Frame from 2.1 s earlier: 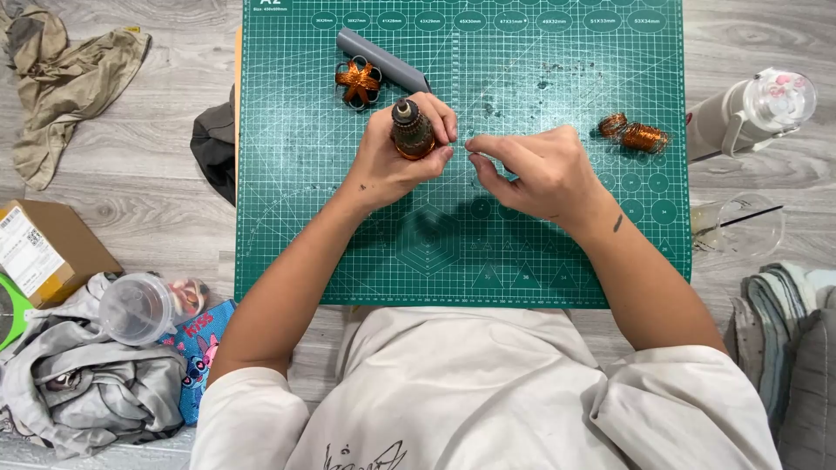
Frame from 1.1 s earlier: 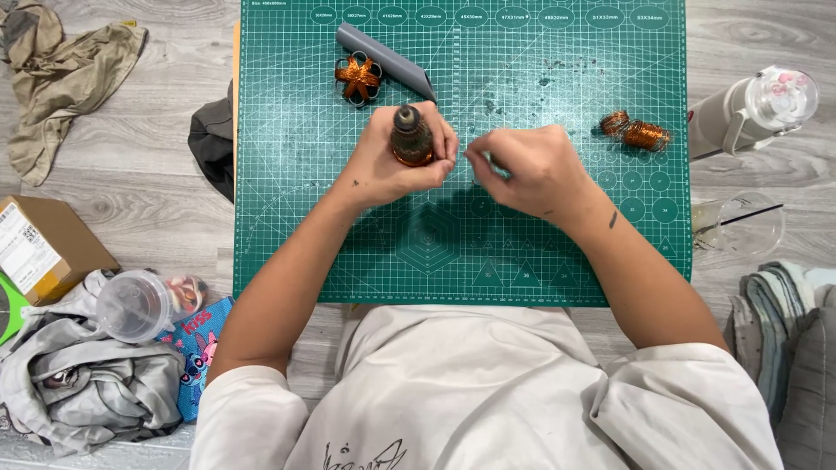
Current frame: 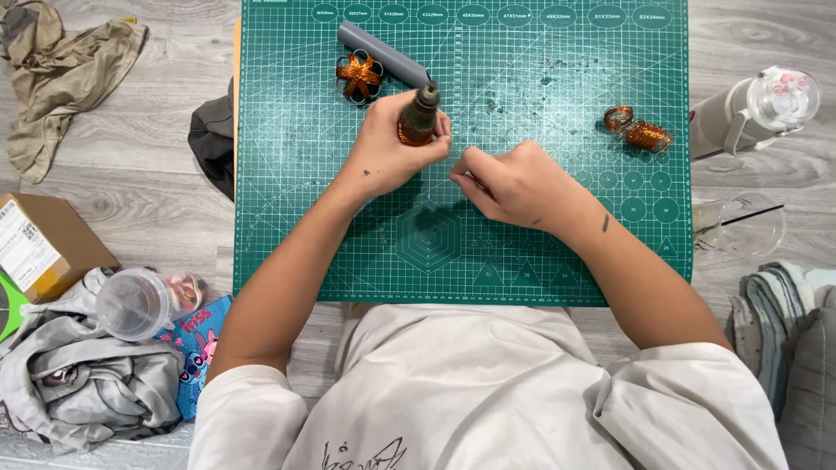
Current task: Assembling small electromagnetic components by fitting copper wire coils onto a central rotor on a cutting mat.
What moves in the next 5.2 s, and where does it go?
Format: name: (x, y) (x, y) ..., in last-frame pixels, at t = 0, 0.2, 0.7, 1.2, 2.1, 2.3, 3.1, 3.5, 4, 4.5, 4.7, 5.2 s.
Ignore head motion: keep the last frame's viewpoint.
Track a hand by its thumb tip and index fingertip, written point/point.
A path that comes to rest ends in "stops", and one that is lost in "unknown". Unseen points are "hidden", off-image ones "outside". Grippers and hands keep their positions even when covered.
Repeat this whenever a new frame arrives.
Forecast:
motor rotor with copper windings: (418, 120) (399, 106) (348, 80) (347, 76) (341, 72) (341, 77) (382, 108) (376, 103) (363, 85) stops
left hand: (448, 141)/(444, 136) (441, 128)/(429, 123) (402, 89)/(387, 88) (396, 83)/(384, 84) (389, 75)/(377, 72) (388, 79)/(375, 74) (427, 116)/(417, 111) (420, 107)/(413, 104) (404, 90)/(397, 86) (403, 92)/(395, 86) (405, 92)/(398, 86) (403, 87)/(396, 79)
right hand: (467, 171)/(466, 173) (470, 161)/(472, 158) (474, 139)/(482, 136) (478, 137)/(483, 136) (481, 149)/(465, 147) (482, 148)/(464, 141) (455, 161)/(458, 145) (459, 163)/(458, 140) (453, 176)/(456, 149) (457, 174)/(455, 144) (462, 158)/(460, 128) (463, 161)/(457, 133)

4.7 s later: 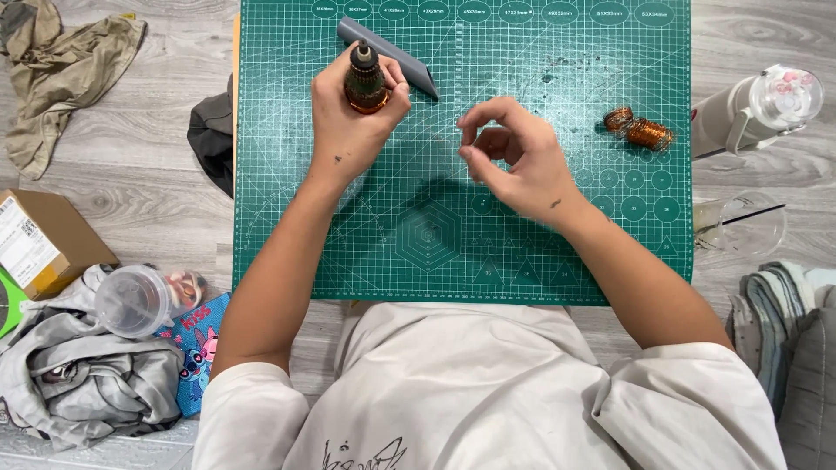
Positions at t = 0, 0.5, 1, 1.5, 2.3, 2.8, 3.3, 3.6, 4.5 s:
motor rotor with copper windings: (366, 84) (366, 79) (373, 96) (352, 76) (415, 107) (457, 151) (486, 157) (455, 117) (471, 130)
left hand: (407, 90)/(399, 83) (404, 84)/(398, 76) (412, 119)/(397, 117) (396, 101)/(386, 96) (419, 140)/(431, 135) (448, 165)/(466, 130) (467, 172)/(497, 115) (451, 146)/(460, 94) (465, 149)/(482, 93)
right hand: (464, 156)/(463, 126) (465, 158)/(459, 130) (510, 110)/(518, 90) (507, 126)/(493, 81) (451, 164)/(455, 169) (490, 149)/(476, 152) (503, 133)/(500, 134) (484, 153)/(475, 159) (492, 143)/(490, 155)

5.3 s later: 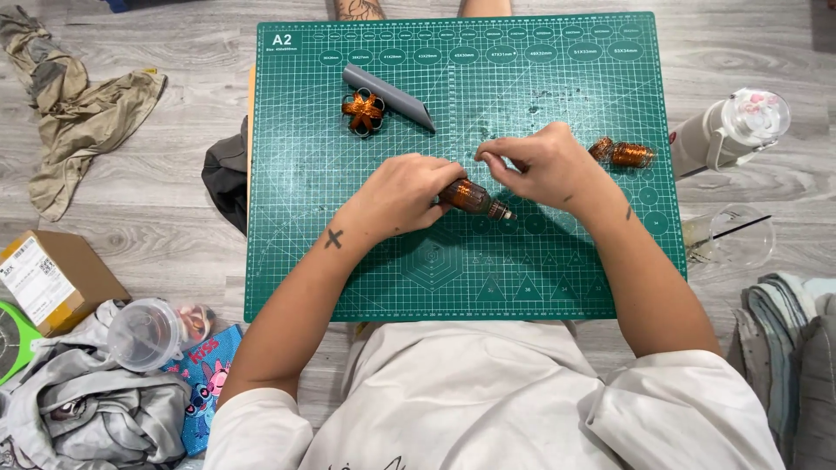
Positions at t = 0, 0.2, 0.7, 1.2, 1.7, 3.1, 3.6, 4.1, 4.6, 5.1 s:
motor rotor with copper windings: (468, 197) (460, 200) (437, 151) (417, 155) (415, 157) (416, 142) (413, 134) (426, 157) (392, 127) (409, 155)
left hand: (444, 206)/(461, 175) (458, 209)/(463, 165) (467, 167)/(455, 149) (456, 166)/(447, 157) (447, 167)/(447, 166) (435, 169)/(439, 164) (432, 152)/(430, 154) (435, 185)/(433, 182) (412, 153)/(414, 150) (426, 183)/(421, 183)
right hand: (490, 151)/(485, 159) (487, 154)/(478, 156) (479, 153)/(459, 147) (484, 158)/(463, 154) (481, 161)/(464, 158) (467, 170)/(455, 168) (458, 179)/(450, 179) (477, 145)/(469, 147) (458, 179)/(457, 184) (472, 147)/(467, 146)

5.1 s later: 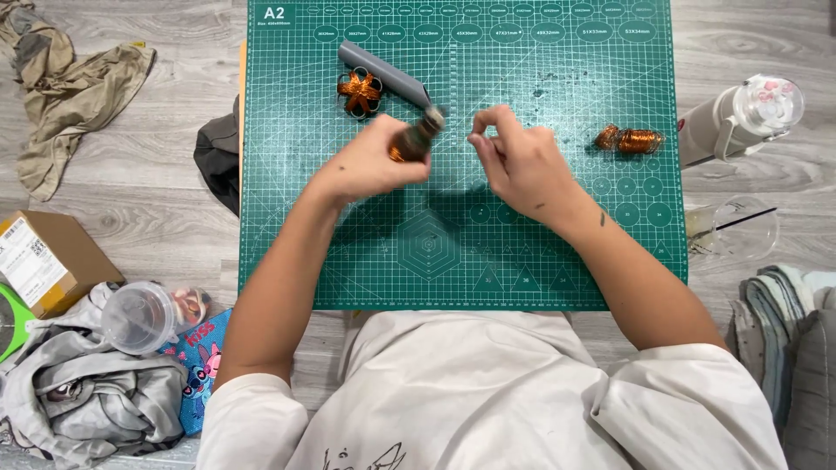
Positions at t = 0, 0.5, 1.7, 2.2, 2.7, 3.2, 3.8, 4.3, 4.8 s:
motor rotor with copper windings: (411, 141) (398, 117) (423, 130) (461, 178) (452, 163) (450, 162) (444, 140) (451, 187) (455, 188)
cylindrical copper wire coil: (630, 140) (630, 140) (630, 140) (630, 140) (630, 140) (557, 145) (533, 148) (520, 136) (496, 127)
left hand: (429, 170)/(424, 170) (415, 151)/(413, 150) (423, 161)/(432, 138) (441, 180)/(456, 150) (440, 184)/(447, 141) (433, 182)/(438, 148) (435, 165)/(441, 121) (427, 200)/(443, 175) (436, 205)/(474, 157)
right hand: (478, 134)/(473, 132) (458, 171)/(451, 170) (453, 168)/(449, 172) (479, 160)/(476, 168) (470, 176)/(470, 183) (476, 163)/(473, 173) (458, 174)/(452, 185) (470, 170)/(470, 178) (475, 163)/(465, 167)

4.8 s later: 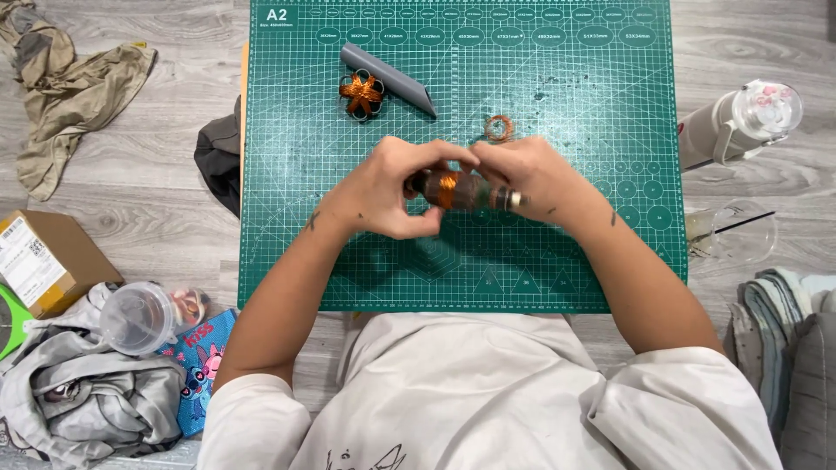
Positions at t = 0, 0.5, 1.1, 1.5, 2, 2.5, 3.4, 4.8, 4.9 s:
motor rotor with copper windings: (456, 189) (440, 141) (434, 122) (452, 156) (456, 178) (537, 141) (538, 115) (511, 134) (512, 133)
cylindrical copper wire coil: (498, 128) (504, 139) (503, 129) (503, 129) (503, 129) (503, 129) (366, 162) (364, 150) (364, 150)
left hand: (437, 207)/(475, 158) (455, 169)/(462, 138) (441, 137)/(445, 143) (461, 177)/(445, 174) (477, 199)/(467, 187) (465, 137)/(489, 112) (386, 186)/(367, 169) (473, 166)/(468, 140) (470, 162)/(462, 133)
right hand: (476, 163)/(466, 168) (472, 157)/(466, 175) (472, 148)/(452, 149) (470, 182)/(466, 120) (463, 189)/(464, 157) (518, 166)/(534, 119) (514, 142)/(519, 91) (489, 163)/(495, 115) (490, 161)/(492, 114)

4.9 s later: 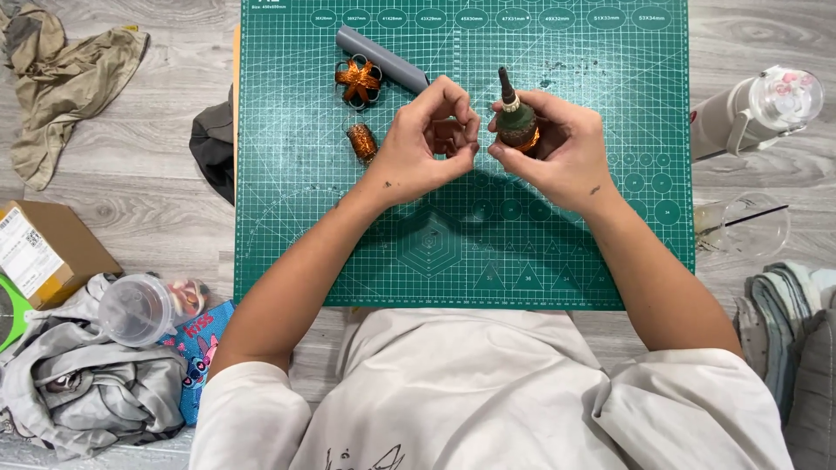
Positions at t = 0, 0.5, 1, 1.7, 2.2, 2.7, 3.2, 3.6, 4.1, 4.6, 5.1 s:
motor rotor with copper windings: (517, 124) (515, 122) (526, 131) (530, 137) (530, 137) (512, 162) (512, 165) (517, 157) (518, 155) (521, 150) (522, 147)
right hand: (494, 153)/(497, 103) (490, 153)/(491, 99) (498, 147)/(503, 121) (496, 151)/(506, 129) (495, 150)/(507, 131) (484, 174)/(487, 153) (482, 172)/(488, 152) (484, 164)/(495, 147) (484, 161)/(495, 147) (486, 161)/(500, 146) (487, 158)/(499, 139)

